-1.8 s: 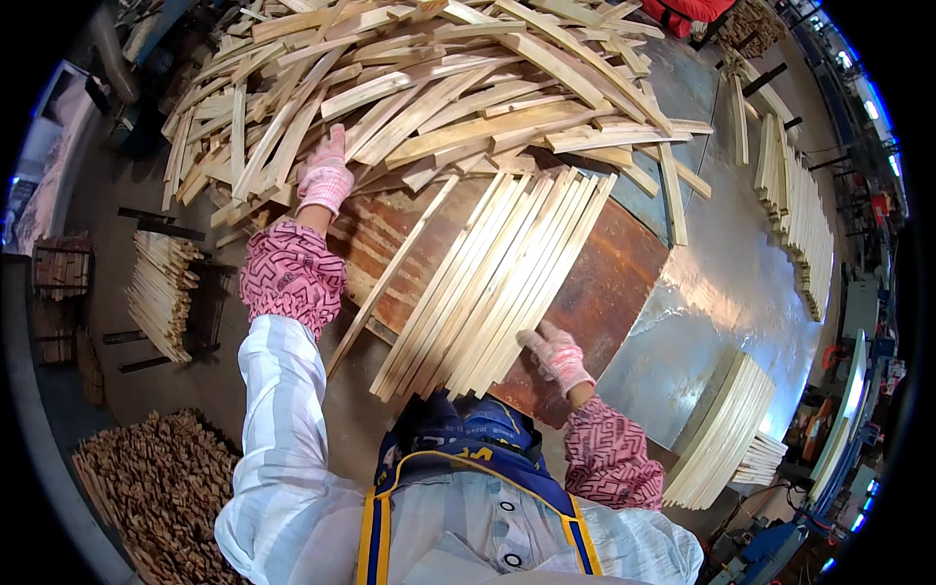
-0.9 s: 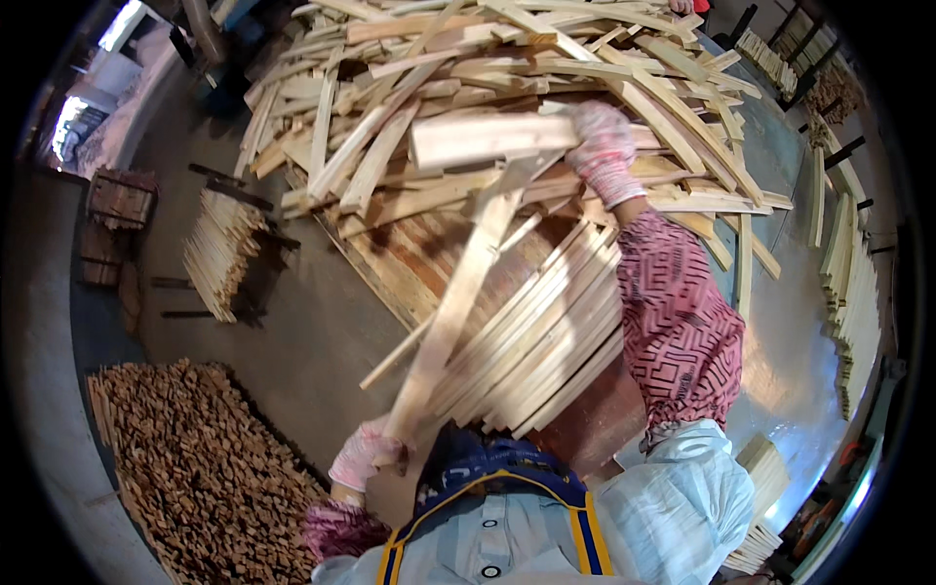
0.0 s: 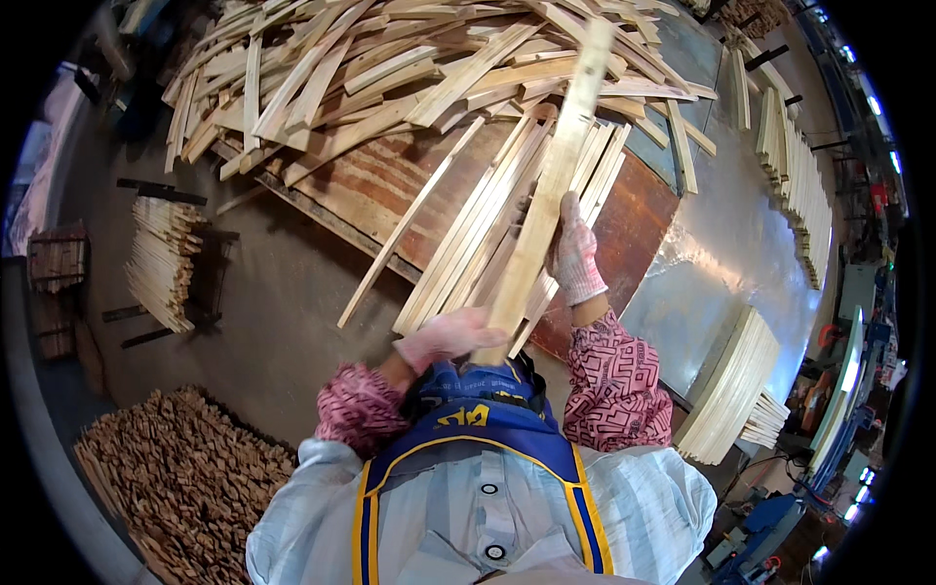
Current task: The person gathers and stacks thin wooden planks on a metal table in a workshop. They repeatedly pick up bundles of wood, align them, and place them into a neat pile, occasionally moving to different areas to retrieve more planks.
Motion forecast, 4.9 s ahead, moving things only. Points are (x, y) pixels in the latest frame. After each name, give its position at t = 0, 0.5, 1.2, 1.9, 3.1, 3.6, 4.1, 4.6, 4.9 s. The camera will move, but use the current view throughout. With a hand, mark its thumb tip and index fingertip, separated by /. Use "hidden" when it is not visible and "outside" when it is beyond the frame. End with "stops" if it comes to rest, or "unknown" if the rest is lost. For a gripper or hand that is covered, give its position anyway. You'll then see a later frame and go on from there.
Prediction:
long pale wooden plank: (553, 183) (454, 239) (434, 192) (407, 209) stops
yellowish wooden plank: (471, 73) (471, 73) (519, 88) (545, 241) (166, 260) (171, 238) (170, 240) hidden hidden
pinkish wooden plank: hidden hidden hidden hidden (274, 74) (274, 74) (274, 74) (274, 74) (250, 73)
left hand: (503, 341)/(503, 332) (425, 285)/(413, 274) (403, 246)/(407, 216) (573, 205)/(587, 169) (195, 271)/(200, 270) (186, 235)/(183, 248) (180, 239)/(177, 247) (219, 200)/(218, 189) (269, 130)/(252, 114)
right hand: (560, 195)/(531, 193) (496, 219)/(489, 190) (500, 148)/(501, 146) (569, 415)/(549, 432) (231, 296)/(233, 273) (234, 271)/(240, 258) (213, 271)/(224, 262) (226, 277)/(239, 262) (278, 252)/(290, 239)

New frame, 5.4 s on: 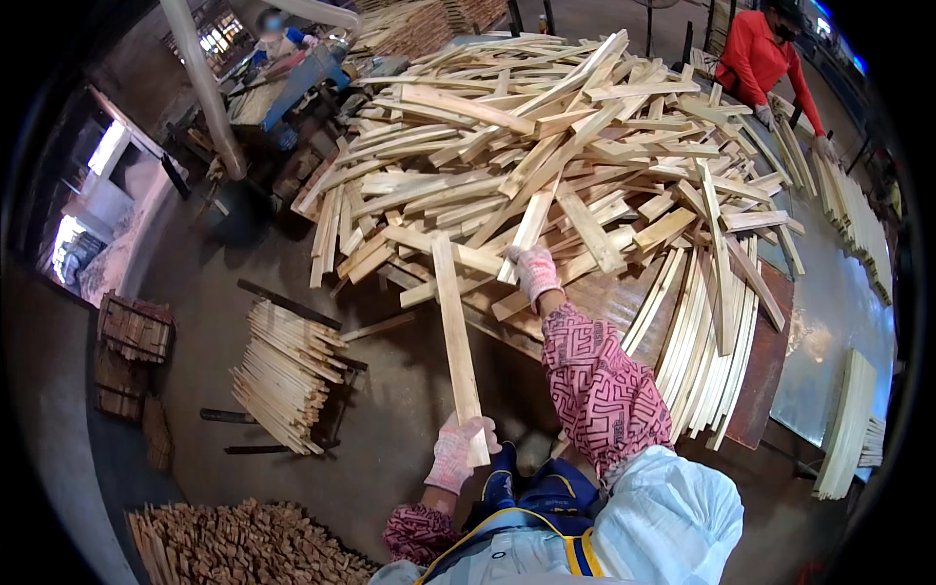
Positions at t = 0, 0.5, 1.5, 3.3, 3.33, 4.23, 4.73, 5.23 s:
pinkish wooden plank: (456, 344) (567, 299) (695, 228) (718, 351) (707, 340) (628, 329) (674, 321) hidden
whitish wooden plank: (529, 227) (685, 347) (752, 374) (759, 364) stops
knotty wooden plank: hidden hidden (787, 267) (787, 267) (787, 267) (801, 274) (634, 362) (628, 335)
left hand: (479, 421)/(477, 410) (552, 463)/(548, 431) (708, 312)/(680, 287) (714, 410)/(714, 391) (713, 401)/(715, 380) (612, 372)/(595, 338) (610, 393)/(606, 371) (594, 397)/(570, 364)
right hand: (506, 247)/(514, 254) (624, 470)/(635, 447) (737, 383)/(741, 367) (722, 387)/(712, 385) (723, 387)/(714, 382) (782, 311)/(789, 296) (722, 357)/(724, 334) (715, 400)/(711, 387)

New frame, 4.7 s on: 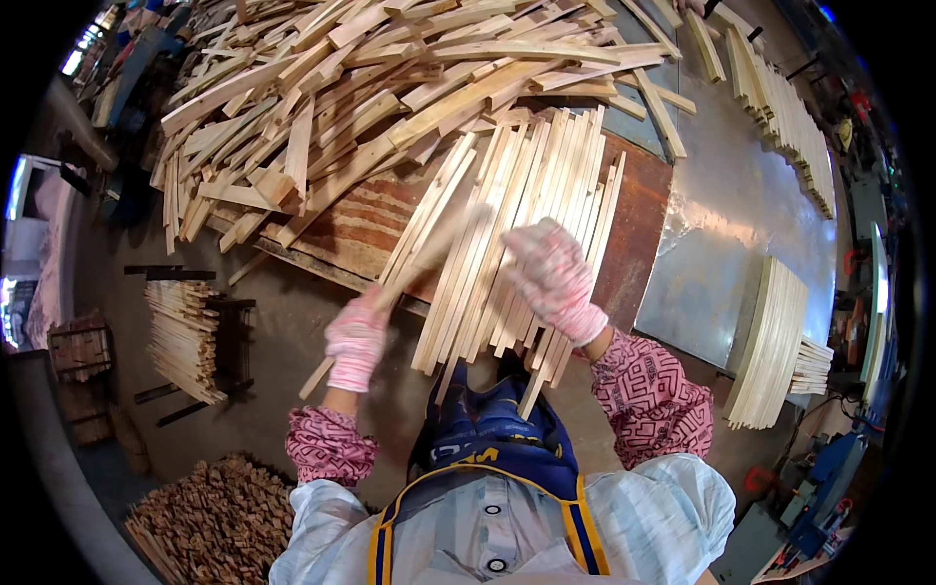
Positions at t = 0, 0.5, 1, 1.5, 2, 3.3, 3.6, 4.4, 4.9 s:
knotty wooden plank: (402, 278) (420, 242) (412, 292) (391, 275) (425, 192) (196, 379) (187, 378) (180, 335) (196, 324)
left hand: (388, 312)/(383, 288) (390, 313)/(368, 279) (401, 371)/(388, 334) (370, 342)/(371, 305) (391, 254)/(378, 226) (235, 427)/(239, 401) (208, 385)/(208, 374) (208, 335)/(208, 335) (204, 320)/(209, 319)
right hand: (508, 269)/(510, 240) (526, 317)/(525, 298) (384, 320)/(429, 283) (387, 335)/(442, 299) (424, 335)/(479, 302) (397, 233)/(413, 243) (377, 259)/(400, 238) (256, 313)/(262, 305) (220, 326)/(231, 318)

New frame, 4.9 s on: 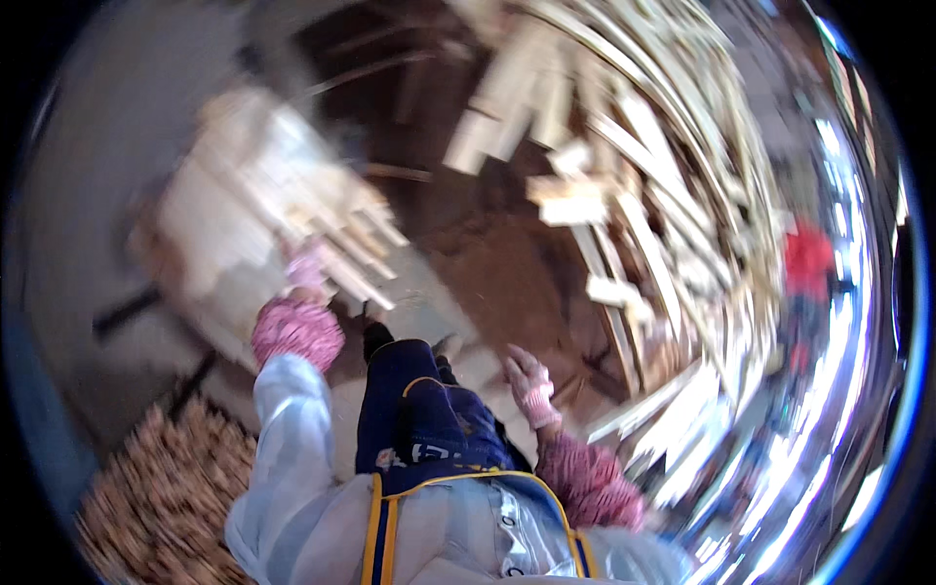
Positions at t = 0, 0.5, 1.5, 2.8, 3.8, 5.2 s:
tan wooden plank: hidden (705, 344) (645, 440) (702, 413) stops
light wooden plank: hidden (645, 262) (651, 349) (672, 427) (685, 429) hidden
orange-toned wooden plank: hidden hidden hidden (735, 369) (703, 431) (552, 423)
left hand: (315, 238)/(307, 232) (373, 264)/(365, 253) (625, 361)/(617, 339) (675, 403)/(678, 389) (669, 448)/(656, 444) (558, 428)/(554, 405)
right hand: (506, 363)/(508, 351) (580, 359)/(585, 350) (674, 457)/(673, 443) (673, 424)/(675, 419) (671, 436)/(665, 429) (552, 450)/(568, 412)

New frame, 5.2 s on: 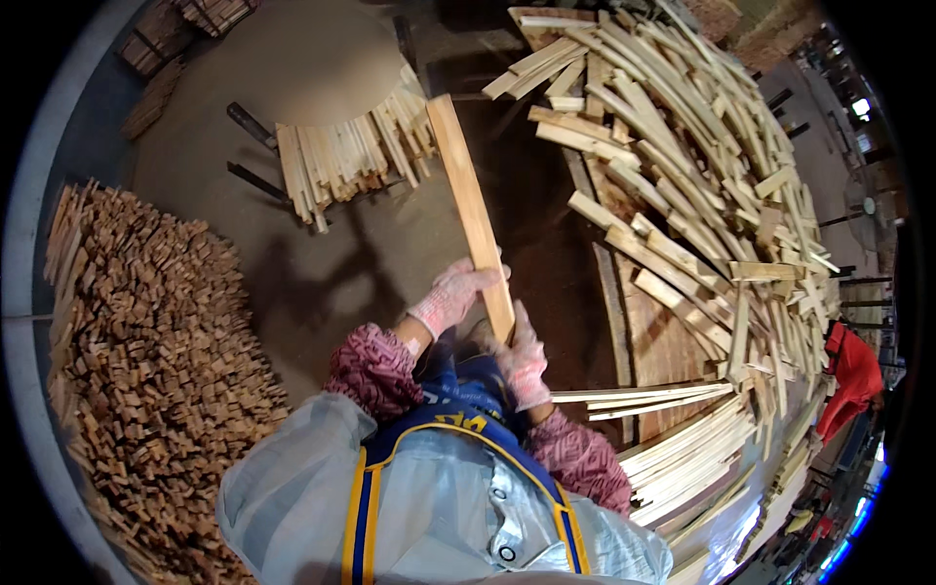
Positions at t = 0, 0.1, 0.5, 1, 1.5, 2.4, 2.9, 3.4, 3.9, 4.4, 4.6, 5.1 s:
orange-toned wooden plank: (471, 212) (454, 183) (382, 142) (347, 129) (361, 98) (359, 123) hidden hidden hidden hidden hidden hidden
rough pale wooden plank: (737, 333) (737, 333) (737, 333) (737, 333) (737, 333) (737, 333) (737, 333) (737, 333) (735, 331) (706, 320) (665, 370) (648, 421)
golden wooden plank: (761, 269) (761, 269) (761, 269) (761, 269) (761, 269) (761, 269) (761, 269) (761, 269) (761, 269) (770, 268) (753, 273) (615, 378)
left hand: (492, 279)/(497, 258) (477, 255)/(483, 237) (387, 143)/(390, 143) (368, 136)/(339, 133) (392, 121)/(364, 121) (363, 117)/(353, 128) (369, 111)/(355, 111) (395, 201)/(392, 194) (594, 202)/(602, 190) (728, 263)/(733, 246) (689, 249)/(687, 253) (487, 397)/(503, 391)
right hand: (485, 340)/(518, 304) (476, 305)/(503, 270) (542, 267)/(550, 261) (433, 222)/(441, 222) (387, 170)/(402, 154) (430, 181)/(439, 176) (427, 206)/(431, 194) (519, 250)/(527, 253) (736, 370)/(724, 338) (660, 340)/(665, 319) (597, 418)/(610, 386) (563, 432)/(594, 419)

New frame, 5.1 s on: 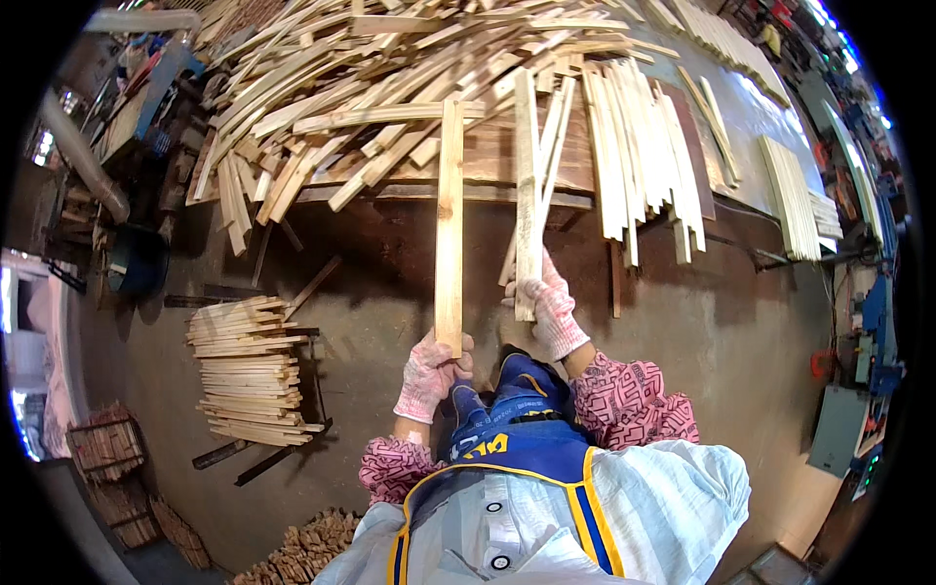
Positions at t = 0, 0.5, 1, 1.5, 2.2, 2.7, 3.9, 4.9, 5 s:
rough pale wooden plank: (526, 190) (715, 231) (716, 190) (696, 169) (718, 165) hidden hidden hidden hidden
golden wooden plank: (449, 222) (707, 229) (708, 192) (691, 170) (712, 166) hidden hidden hidden hidden
wooden plank with jagged end: hidden hidden hidden (612, 159) (660, 164) (418, 211) (259, 377) (244, 364) (243, 363)
left hand: (447, 349)/(457, 330) (676, 358)/(665, 314) (634, 283)/(618, 258) (631, 224)/(632, 196) (643, 232)/(619, 223) (485, 337)/(452, 314) (289, 384)/(284, 379) (250, 353)/(254, 367) (249, 354)/(253, 366)
right hand: (521, 282)/(527, 245) (681, 308)/(691, 271) (708, 252)/(710, 231) (690, 222)/(691, 219) (663, 202)/(640, 208) (546, 283)/(530, 268) (315, 320)/(307, 318) (284, 332)/(287, 326) (286, 328)/(289, 322)

